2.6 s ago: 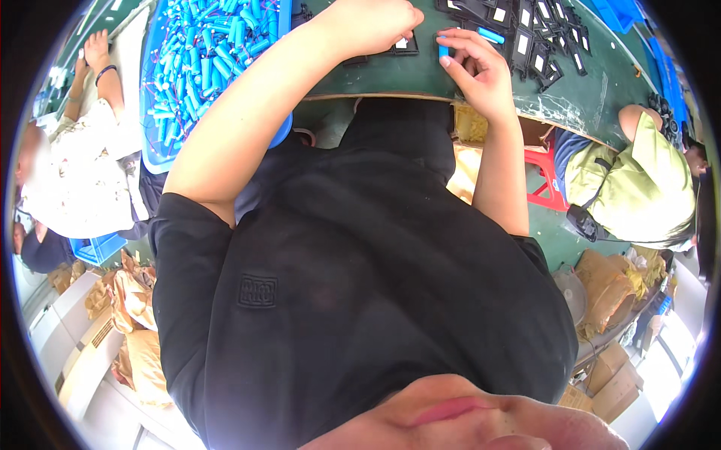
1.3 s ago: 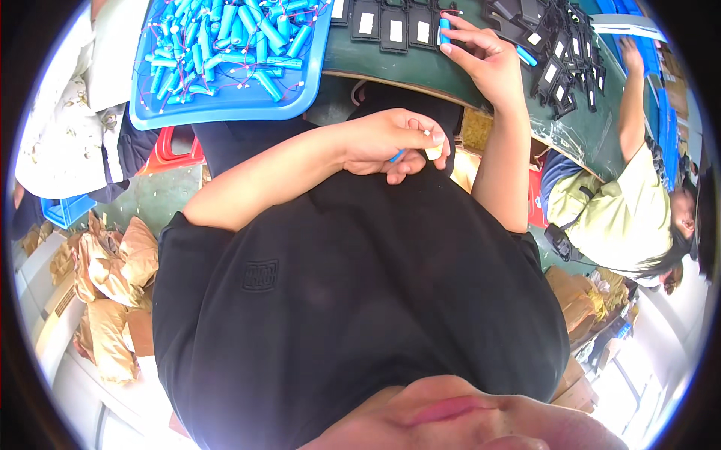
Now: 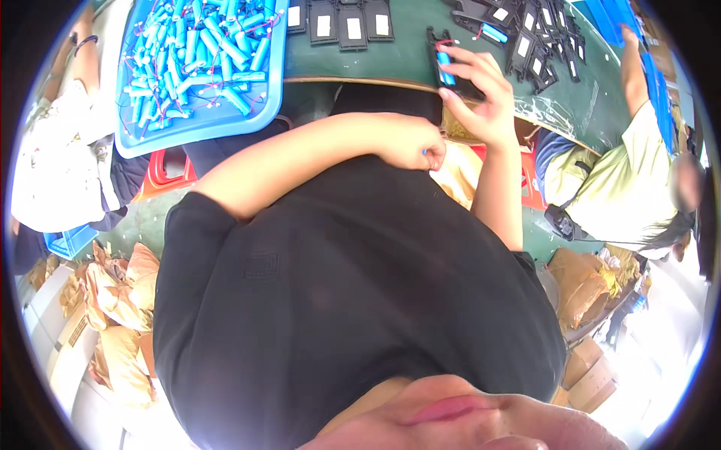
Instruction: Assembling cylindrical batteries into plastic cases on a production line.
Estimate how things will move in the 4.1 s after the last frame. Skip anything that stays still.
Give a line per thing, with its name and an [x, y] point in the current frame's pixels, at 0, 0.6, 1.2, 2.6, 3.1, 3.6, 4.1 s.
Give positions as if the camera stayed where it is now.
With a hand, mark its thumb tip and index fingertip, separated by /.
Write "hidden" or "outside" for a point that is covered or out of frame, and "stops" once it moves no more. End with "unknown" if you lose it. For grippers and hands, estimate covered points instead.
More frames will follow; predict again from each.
blue cylindrical battery: [446, 67] [458, 57] [470, 47] hidden hidden hidden hidden
black plastic case: [440, 61] [451, 49] [462, 36] [462, 36] [462, 36] [462, 36] hidden
blue cylindrical battery: [426, 152] hidden hidden [431, 61] [429, 60] [428, 59] [394, 24]
black plastic case: [380, 20] [385, 25] hidden [382, 34] [382, 35] [382, 28] hidden
left hand: [430, 165]/[430, 167] [369, 36]/[363, 35] [374, 21]/[366, 15] [379, 31]/[373, 29] [380, 34]/[374, 31] [385, 10]/[379, 5] [360, 98]/[365, 104]
right hand: [447, 91]/[447, 69] [443, 42]/[430, 28] [384, 60]/[396, 52] [440, 70]/[431, 52] [442, 71]/[430, 52] [432, 77]/[423, 56] [392, 44]/[389, 19]

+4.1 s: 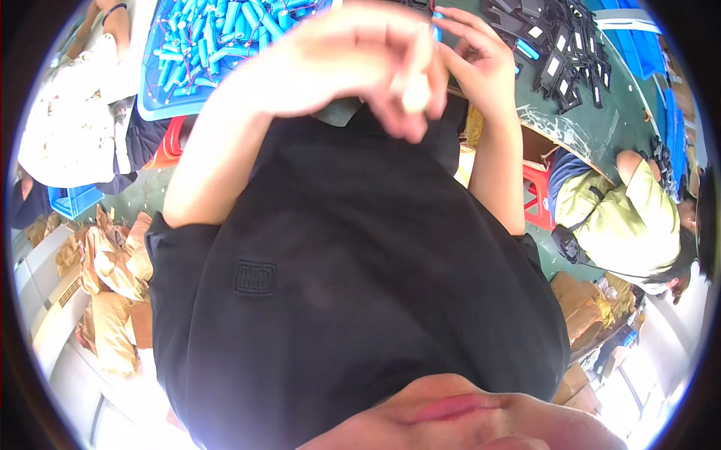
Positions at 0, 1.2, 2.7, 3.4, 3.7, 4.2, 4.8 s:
blue cylindrical battery: hidden hidden hidden hidden hidden [595, 140] [618, 151]
black plastic case: hidden hidden hidden hidden hidden [597, 135] [619, 148]
black case with blue battery: [525, 48] [525, 48] [518, 50] [571, 98] [586, 115] [603, 139] [616, 136]
blue cylindrical battery: [437, 27] [462, 36] [511, 53] [507, 63] [534, 83] [594, 142] [623, 141]
black plastic case: hidden [459, 37] [500, 47] [498, 55] [527, 74] [596, 137] [623, 138]
left hand: [409, 87]/[413, 93] [459, 133]/[455, 127] [470, 126]/[468, 122] [475, 125]/[472, 123] [469, 122]/[466, 119] [468, 125]/[467, 121] [476, 130]/[491, 125]
right hand: [433, 46]/[433, 22] [453, 59]/[463, 26] [511, 56]/[515, 50] [509, 60]/[513, 57] [530, 80]/[532, 77] [598, 141]/[598, 146] [453, 52]/[451, 52]

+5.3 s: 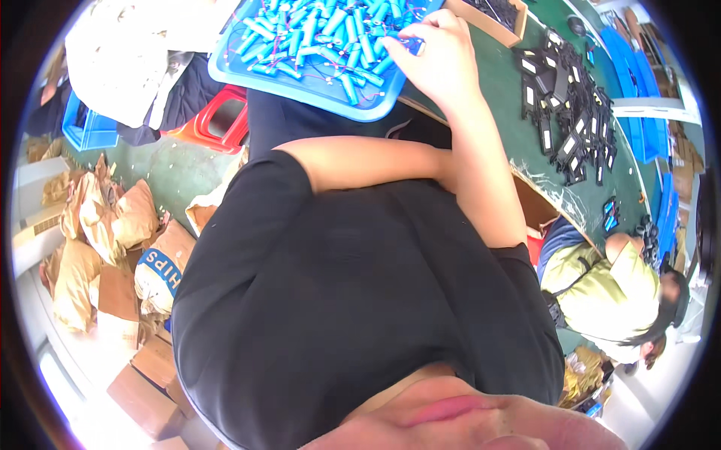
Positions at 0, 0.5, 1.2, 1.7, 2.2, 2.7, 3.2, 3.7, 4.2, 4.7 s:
blue cylindrical battery: hidden [381, 32] [371, 36] outside [461, 49] [493, 87] [500, 87] [504, 87] [492, 84] [466, 81]
pale adhesive backing paper: hidden hidden hidden hidden hidden hidden hidden hidden [473, 46] [380, 104]
left hand: [486, 196]/[502, 188] [377, 167]/[387, 168] [374, 45]/[367, 28] [363, 7]/[361, 3] [461, 48]/[463, 49] [450, 84]/[445, 80] [459, 92]/[453, 88] [454, 87]/[454, 82] [461, 31]/[471, 32] [371, 97]/[382, 92]
right hand: [388, 46]/[405, 38] [388, 41]/[400, 33] [394, 39]/[395, 28] [412, 38]/[416, 14] [457, 68]/[467, 40] [488, 93]/[498, 80] [498, 88]/[505, 80] [502, 89]/[509, 80] [490, 94]/[494, 82] [463, 93]/[467, 80]

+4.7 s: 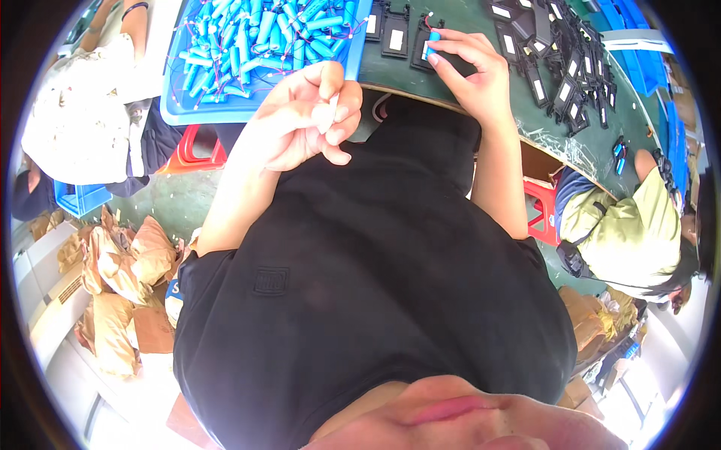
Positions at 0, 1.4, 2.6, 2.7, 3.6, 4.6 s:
blue cylindrical battery: [433, 45] [601, 149] hidden hidden hidden hidden
black plastic case: [425, 47] [602, 147] hidden hidden hidden hidden
blue cylindrical battery: hidden hidden hidden hidden [452, 39] [487, 41]
black plastic case: [395, 34] [395, 34] [449, 48] [451, 47] [470, 58] hidden
left hand: [315, 108]/[327, 97] [388, 130]/[418, 146] [320, 27]/[318, 16] [332, 22]/[328, 11] [435, 33]/[471, 50] [441, 62]/[435, 61]
right hand: [433, 59]/[433, 44] [595, 142]/[602, 144] [438, 53]/[435, 41] [454, 52]/[449, 41] [473, 59]/[480, 16] [476, 52]/[484, 30]

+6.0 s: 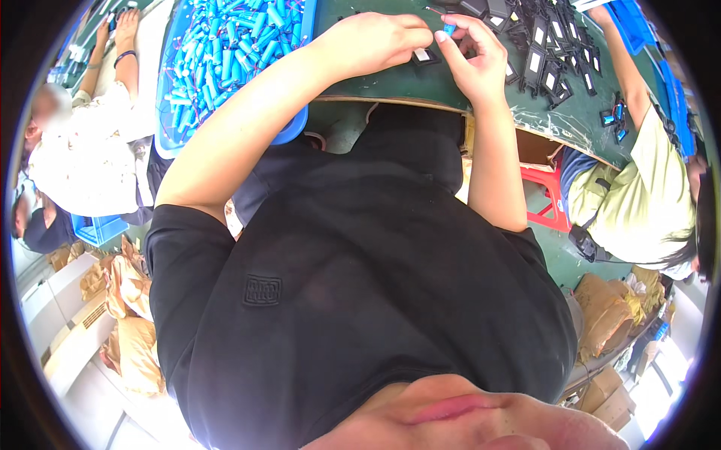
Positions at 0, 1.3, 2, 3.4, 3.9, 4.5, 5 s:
blue cylindrical battery: [449, 28] [420, 42] [417, 52] hidden hidden hidden hidden
black plastic case: [422, 53] [409, 44] [409, 48] hidden hidden hidden hidden
blue cylindrical battery: hidden hidden hidden hidden [263, 54] [311, 47] [352, 80]
pale adhesive backing paper: hidden [291, 90] [274, 100] [313, 183] hidden hidden hidden
left hand: [415, 50]/[417, 40] [281, 95]/[281, 91] [264, 106]/[266, 102] [309, 178]/[312, 184] [325, 146]/[320, 175] [334, 66]/[305, 54] [354, 87]/[374, 127]
right hand: [439, 34]/[445, 17] [427, 60]/[407, 38] [424, 72]/[406, 47] [565, 35]/[569, 25] [275, 49]/[263, 39] [341, 13]/[325, 4] [373, 100]/[334, 53]

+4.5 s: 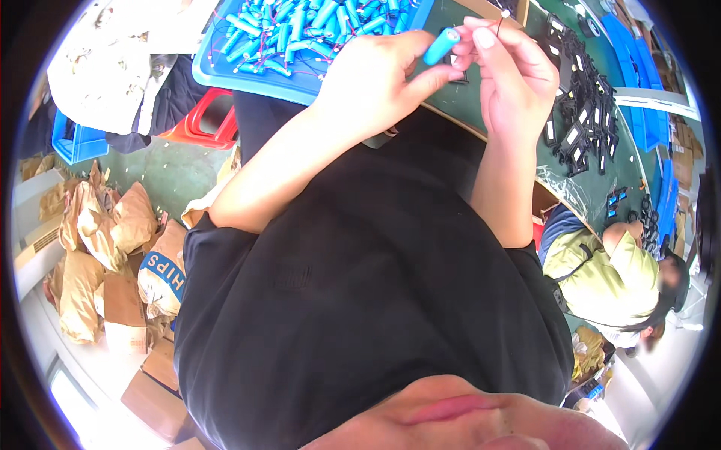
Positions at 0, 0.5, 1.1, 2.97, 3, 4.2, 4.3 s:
blue cylindrical battery: [440, 47] [469, 98] [488, 72] [472, 63] [470, 67] [580, 160] [589, 185]
black plastic case: [460, 59] [460, 59] [458, 71] [459, 68] [459, 68] [578, 160] [584, 182]
left hand: [453, 75]/[426, 49] [472, 107]/[462, 145] [449, 68]/[442, 65] [454, 42]/[462, 52] [446, 44]/[457, 54] [418, 147]/[393, 154] [427, 146]/[402, 154]
right hand: [487, 38]/[476, 22] [480, 124]/[466, 67] [495, 59]/[493, 54] [474, 76]/[476, 56] [471, 76]/[471, 56] [567, 157]/[584, 158] [583, 182]/[594, 185]

